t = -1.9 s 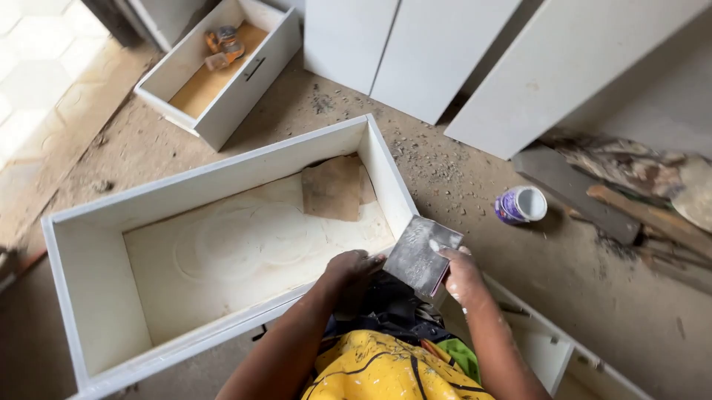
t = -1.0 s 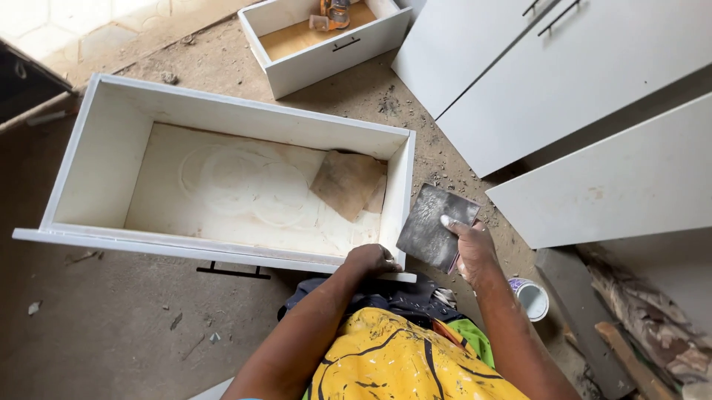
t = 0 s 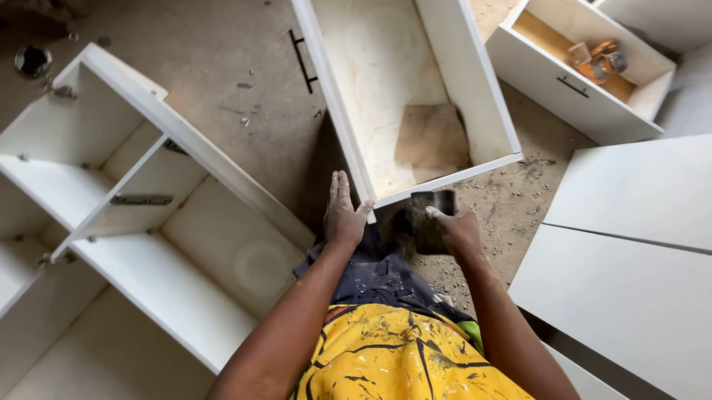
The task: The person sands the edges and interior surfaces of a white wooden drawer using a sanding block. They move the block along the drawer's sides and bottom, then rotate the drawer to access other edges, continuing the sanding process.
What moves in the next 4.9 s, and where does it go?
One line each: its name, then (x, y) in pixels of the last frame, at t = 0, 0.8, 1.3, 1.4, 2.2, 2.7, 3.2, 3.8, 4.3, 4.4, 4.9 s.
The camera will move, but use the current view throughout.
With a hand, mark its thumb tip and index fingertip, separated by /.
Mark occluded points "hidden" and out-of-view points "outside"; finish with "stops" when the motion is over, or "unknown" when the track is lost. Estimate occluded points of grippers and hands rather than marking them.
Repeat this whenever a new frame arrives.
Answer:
dark gray sandpaper sheet: (432, 220) (386, 212) (423, 205) (392, 213) (450, 188) (497, 172) (413, 208) (422, 203) (415, 239) (406, 240) (391, 211)
left hand: (370, 202)/(342, 172) (376, 166)/(364, 191) (380, 174)/(366, 197) (377, 173)/(363, 193) (379, 172)/(363, 192) (375, 177)/(360, 193) (375, 175)/(359, 191) (371, 182)/(355, 188) (374, 193)/(359, 203) (381, 189)/(360, 196) (390, 189)/(353, 196)
right hand: (424, 212)/(434, 211) (377, 212)/(381, 216) (413, 197)/(415, 198) (383, 209)/(388, 214) (452, 202)/(439, 199) (497, 184)/(483, 181) (408, 219)/(391, 214) (426, 219)/(425, 215) (410, 224)/(420, 220) (396, 229)/(408, 221) (383, 207)/(391, 203)

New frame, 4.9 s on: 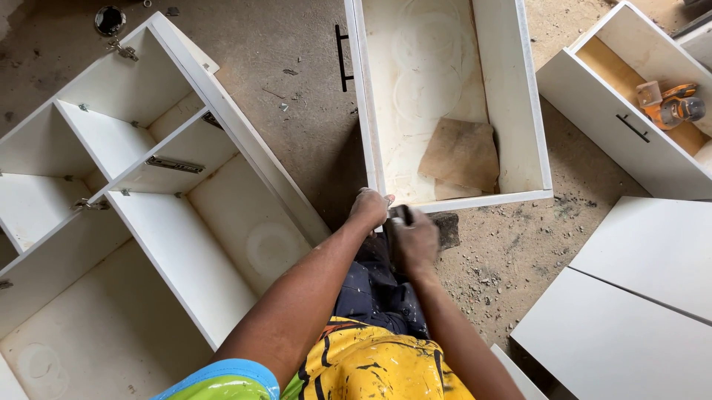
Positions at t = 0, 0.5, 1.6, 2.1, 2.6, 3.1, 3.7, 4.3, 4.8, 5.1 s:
dark gray sandpaper sheet: (398, 224) (410, 224) (501, 255) (538, 249) (556, 223) (522, 221) (535, 222) (510, 236) (529, 221) (512, 219)
large white wooden drawer: (443, 91) (440, 84) (443, 72) (445, 44) (439, 83) (433, 74) (439, 63) stops
left hand: (403, 202)/(365, 202) (401, 202)/(362, 200) (471, 226)/(498, 209) (478, 210)/(508, 179) (424, 208)/(428, 201) (424, 212)/(425, 208) (427, 214)/(425, 211) stops
right hand: (391, 218)/(400, 215) (398, 215)/(408, 217) (511, 247)/(515, 248) (550, 231)/(549, 237) (554, 199)/(556, 205) (521, 197)/(525, 206) (538, 192)/(541, 201) (513, 215)/(519, 220) (525, 193)/(527, 200) (503, 197)/(506, 204)

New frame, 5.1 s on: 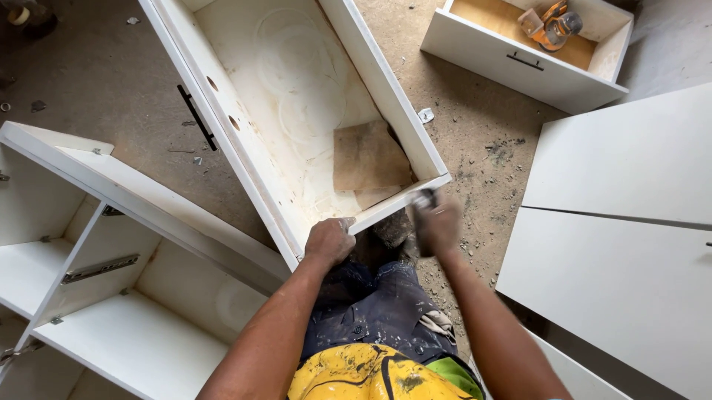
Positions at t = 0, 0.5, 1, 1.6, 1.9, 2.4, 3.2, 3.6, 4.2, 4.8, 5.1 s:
dark gray sandpaper sheet: (424, 218) (448, 202) (454, 206) (380, 234) (436, 234) (431, 237) (395, 258) (393, 239) (330, 255) (371, 246) (356, 250)
large white wooden drawer: (289, 104) (292, 103) (295, 108) (303, 113) (303, 121) (303, 121) (303, 121) (312, 117) (315, 112) (327, 104) (323, 109)
left hand: (351, 238)/(349, 235) (349, 239)/(350, 234) (350, 238)/(349, 238) (351, 236)/(351, 236) (375, 273)/(389, 231) (373, 268)/(367, 226) (341, 284)/(340, 243) (309, 262)/(298, 255) (310, 257)/(317, 262) (298, 227)/(307, 250) (281, 207)/(288, 220)
right hand: (406, 201)/(414, 204) (451, 181)/(462, 181) (449, 182)/(457, 184) (373, 227)/(378, 234) (435, 220)/(441, 221) (430, 228)/(434, 224) (387, 242)/(394, 242) (373, 224)/(380, 223) (311, 254)/(325, 252) (350, 227)/(363, 227) (340, 240)/(353, 244)

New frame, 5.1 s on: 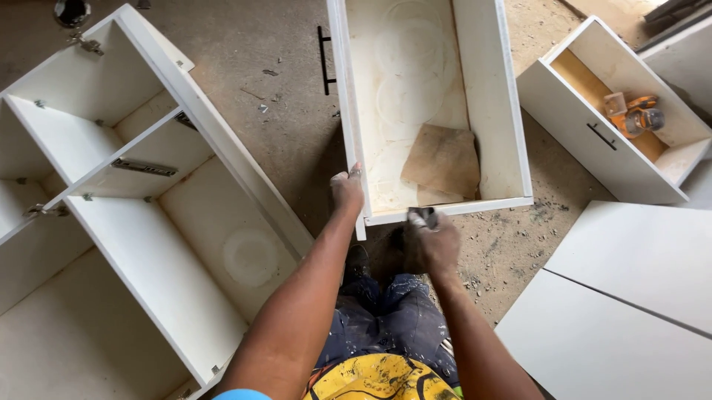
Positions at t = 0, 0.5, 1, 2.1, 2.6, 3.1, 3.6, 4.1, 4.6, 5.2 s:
dark gray sandpaper sheet: (418, 231) (494, 225) (492, 235) (578, 242) (583, 127) (518, 134) (514, 155) (538, 81) (544, 167) (536, 103)
large white wooden drawer: (423, 98) (419, 87) (406, 79) (406, 79) (411, 85) (410, 72) (404, 65) (414, 63) stops
left hand: (361, 167)/(358, 182) (396, 243)/(414, 209) (441, 249)/(456, 216) (496, 242)/(487, 205) (481, 195)/(481, 205) (479, 200)/(486, 210) (467, 201)/(472, 212) (481, 197)/(487, 210) (483, 197)/(485, 211) (487, 200)/(491, 213)
right hand: (409, 216)/(416, 225) (497, 212)/(497, 221) (494, 214)/(494, 226) (574, 235)/(574, 229) (589, 123)/(594, 131) (538, 154)/(522, 154) (538, 189)/(518, 185) (513, 79)/(521, 75) (545, 175)/(536, 170) (526, 95)/(532, 99)

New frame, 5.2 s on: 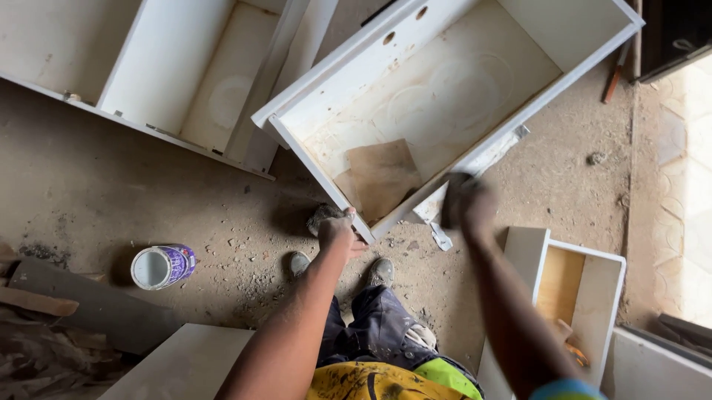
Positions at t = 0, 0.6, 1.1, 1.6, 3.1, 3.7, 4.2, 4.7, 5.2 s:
dark gray sandpaper sheet: (458, 198) (481, 162) (470, 175) (418, 214) (513, 142) (571, 105) (529, 119) (494, 146) (433, 204)
large white wooden drawer: (443, 94) (440, 99) (443, 98) (430, 100) (446, 90) (449, 91) (451, 90) (456, 85) (469, 83)
left hand: (351, 208)/(349, 227) (350, 209)/(348, 227) (348, 208)/(345, 224) (351, 214)/(354, 217) (420, 207)/(401, 206) (415, 205)/(400, 206) (416, 202)/(404, 205) (430, 186)/(410, 207) (412, 183)/(408, 196)
right hand: (459, 184)/(460, 194) (470, 191)/(464, 188) (451, 201)/(441, 194) (397, 249)/(395, 244) (510, 163)/(496, 162) (555, 115)/(545, 128) (506, 139)/(503, 126) (484, 177)/(473, 166) (434, 230)/(412, 220)

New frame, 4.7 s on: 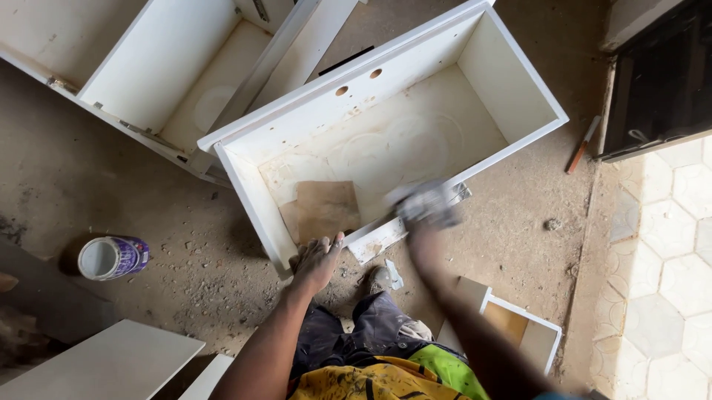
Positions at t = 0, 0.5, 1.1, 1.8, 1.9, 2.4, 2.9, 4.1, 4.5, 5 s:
dark gray sandpaper sheet: (426, 204) (354, 249) (355, 242) (463, 199) (501, 166) (453, 196) (449, 191) (453, 183) (449, 187) (459, 189)
large white wooden drawer: (380, 147) (378, 151) (366, 153) (382, 151) (381, 148) stops
left hand: (343, 233)/(332, 248) (311, 231)/(320, 239) (325, 246)/(322, 238) (431, 233)/(421, 197) (434, 211)/(416, 189) (415, 213)/(397, 214) (414, 212)/(391, 214) (401, 185)/(386, 191) (398, 178)/(386, 189) (410, 183)/(400, 202)
right hand: (412, 231)/(405, 219) (349, 274)/(331, 260) (348, 263)/(335, 257) (480, 204)/(479, 198) (523, 181)/(513, 174) (475, 212)/(457, 195) (458, 224)/(453, 210) (463, 215)/(448, 200) (457, 213)/(442, 194) (460, 193)/(463, 188)

